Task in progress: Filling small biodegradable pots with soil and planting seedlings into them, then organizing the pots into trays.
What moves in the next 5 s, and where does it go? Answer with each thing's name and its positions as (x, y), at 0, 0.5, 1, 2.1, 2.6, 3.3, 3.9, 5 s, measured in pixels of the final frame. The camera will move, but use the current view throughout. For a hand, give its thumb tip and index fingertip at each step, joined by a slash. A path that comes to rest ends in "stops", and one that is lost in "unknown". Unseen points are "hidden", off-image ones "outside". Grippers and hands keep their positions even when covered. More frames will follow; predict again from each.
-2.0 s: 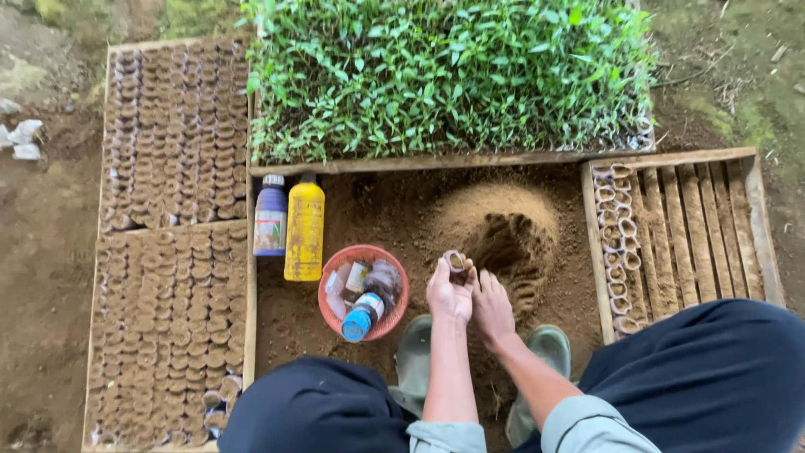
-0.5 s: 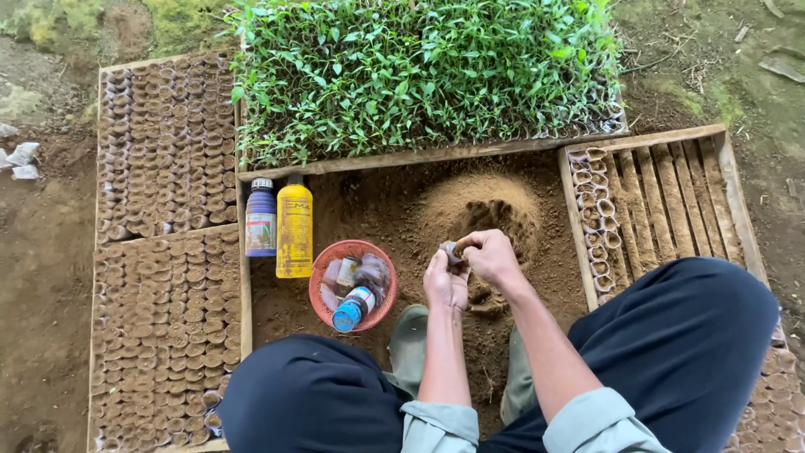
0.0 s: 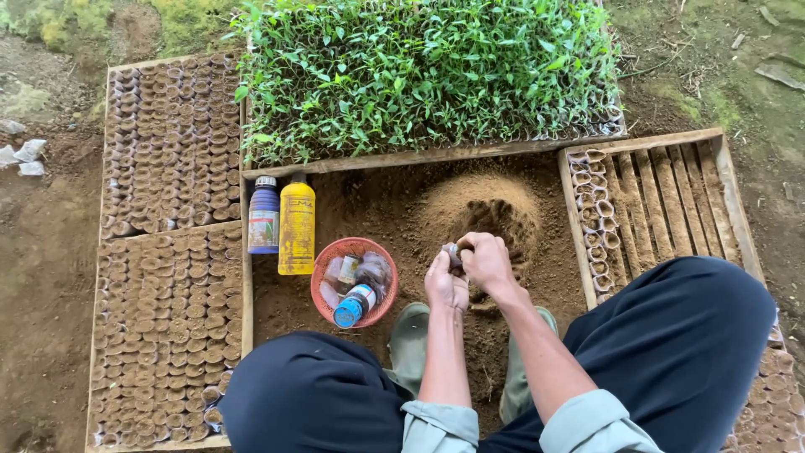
small soil-filled plastic pot: (453, 254) (451, 253) (450, 256) (451, 252) (453, 252) (454, 253) (484, 257) (628, 264)
left hand: (440, 249)/(446, 247) (435, 248)/(445, 245) (434, 251)/(447, 249) (435, 248)/(448, 246) (438, 247)/(448, 241) (440, 246)/(454, 246) (469, 244)/(481, 252) (575, 270)/(579, 272)
right hand: (465, 255)/(451, 251) (458, 245)/(461, 238) (471, 250)/(475, 245) (464, 239)/(466, 231) (463, 253)/(450, 244) (457, 246)/(461, 240) (488, 251)/(492, 238) (630, 261)/(631, 260)

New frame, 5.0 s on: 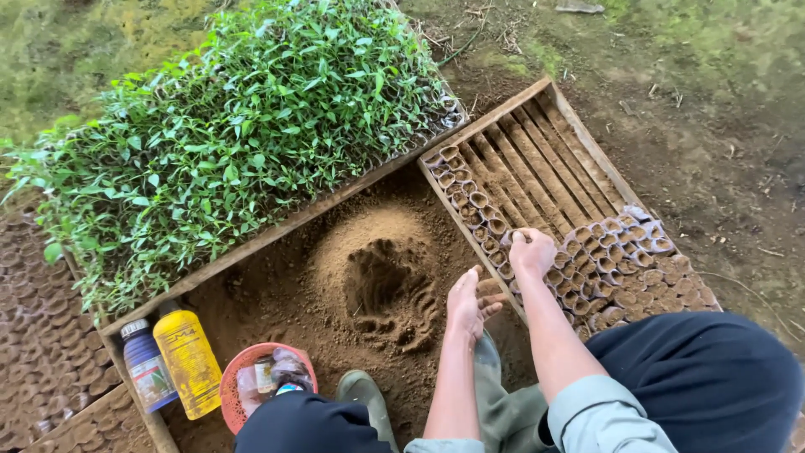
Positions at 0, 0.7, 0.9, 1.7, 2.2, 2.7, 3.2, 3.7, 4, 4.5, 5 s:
left hand: (470, 271)/(476, 267) (465, 275)/(473, 274) (463, 274)/(470, 273) (446, 282)/(454, 280) (392, 291)/(394, 289) (397, 286)/(398, 284) (457, 269)/(464, 270) (459, 270)/(463, 270) (459, 272)/(462, 271) (427, 280)/(429, 279) (430, 279)/(432, 278)
right hand: (517, 234)/(518, 231) (508, 232)/(509, 229) (508, 230)/(511, 230) (520, 234)/(520, 234) (417, 284)/(425, 258) (421, 277)/(420, 279) (511, 235)/(515, 231) (510, 232)/(510, 226) (508, 234)/(508, 225) (456, 251)/(456, 243) (502, 230)/(511, 227)

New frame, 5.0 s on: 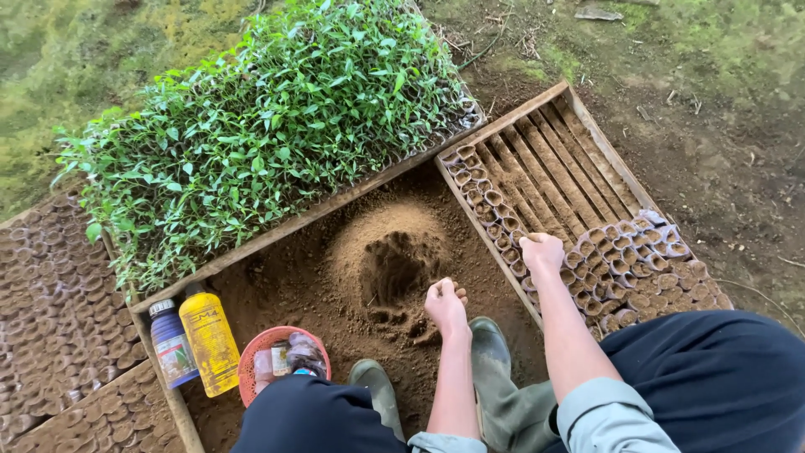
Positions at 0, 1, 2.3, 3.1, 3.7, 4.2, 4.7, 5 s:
small translucent plastic pot sleeve: hidden hidden hidden hidden (252, 343) (351, 329) (392, 309) (391, 308)
left hand: (447, 281)/(449, 280) (446, 285)/(448, 285) (370, 324)/(371, 322) (294, 353)/(305, 337) (279, 353)/(300, 334) (323, 321)/(339, 324) (375, 296)/(384, 305) (377, 294)/(386, 301)
right hand: (519, 237)/(528, 235) (523, 237)/(530, 238) (370, 298)/(372, 297) (242, 373)/(260, 355) (260, 343)/(267, 342) (360, 330)/(366, 336) (387, 316)/(389, 315) (391, 308)/(389, 308)

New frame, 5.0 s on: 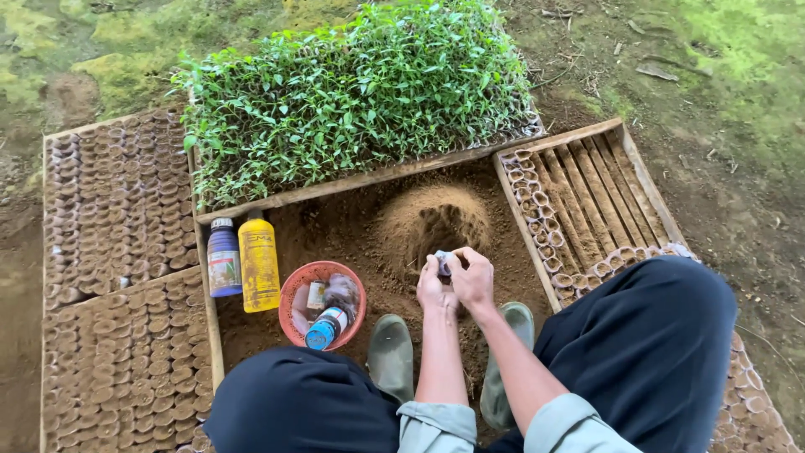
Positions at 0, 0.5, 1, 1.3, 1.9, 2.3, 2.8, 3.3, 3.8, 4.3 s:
left hand: (429, 251)/(436, 259) (426, 256)/(431, 264) (427, 259)/(426, 262) (441, 268)/(437, 254) stops
right hand: (448, 258)/(445, 259) (445, 264)/(444, 261) (455, 254)/(455, 253) (449, 256)/(450, 253) (442, 260)/(441, 261) (445, 261)/(445, 261) (443, 264)/(445, 260) (447, 285)/(452, 259) (458, 276)/(457, 273) (446, 262)/(441, 256)

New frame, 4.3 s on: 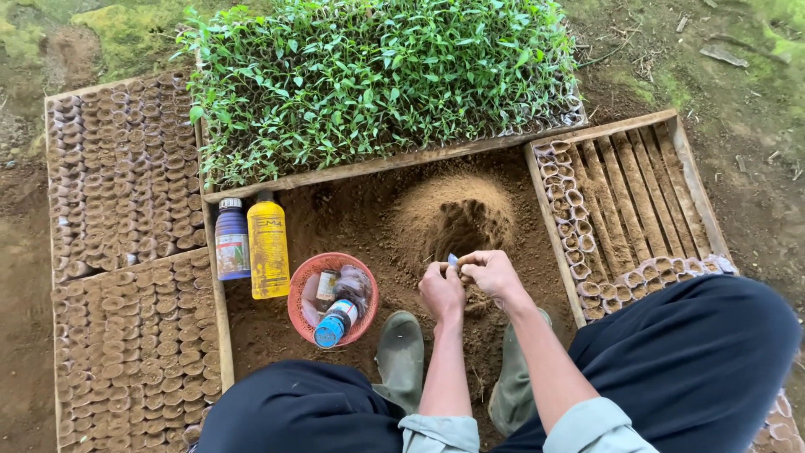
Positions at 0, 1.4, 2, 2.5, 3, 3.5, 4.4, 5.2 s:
left hand: (452, 270)/(454, 269) (444, 266)/(455, 273) (444, 261)/(453, 261) (445, 256)/(456, 255) (448, 257)/(458, 258) (449, 258)/(456, 255) (434, 262)/(440, 258) (436, 258)/(443, 257)

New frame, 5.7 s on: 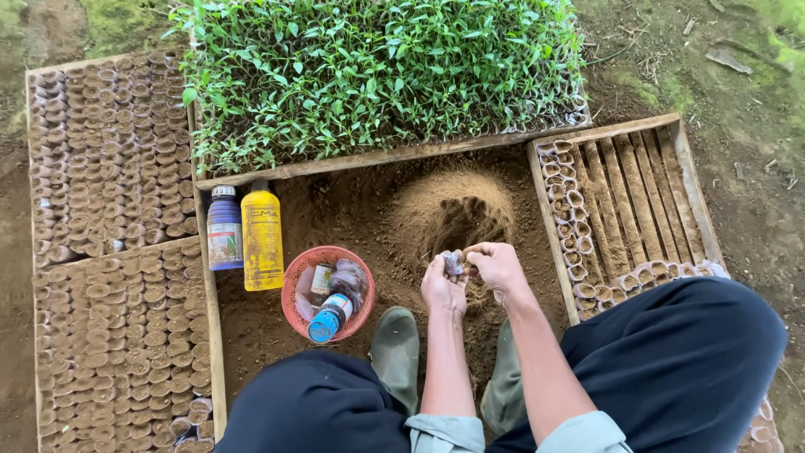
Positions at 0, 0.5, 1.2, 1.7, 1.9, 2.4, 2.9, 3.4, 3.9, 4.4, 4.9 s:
small translucent plastic pot sleeve: (453, 263) (453, 265) (455, 263) (459, 259) (458, 255) (443, 253) (435, 262) (434, 250) (439, 238) (449, 228) (448, 229)
left hand: (435, 253)/(443, 250) (437, 254)/(444, 252) (439, 249)/(450, 250) (446, 253)/(458, 253) (443, 253)/(457, 253) (432, 372)/(436, 373) (398, 411)/(398, 399) (412, 397)/(393, 386) (435, 409)/(430, 404) (431, 227)/(445, 225) (434, 228)/(447, 226)
right hand: (472, 253)/(467, 249) (471, 259)/(463, 250) (465, 272)/(459, 265) (465, 268)/(464, 265) (464, 269)/(462, 265) (447, 269)/(444, 266) (438, 274)/(433, 270) (435, 266)/(432, 261) (441, 250)/(438, 248) (452, 241)/(451, 239) (454, 244)/(453, 242)

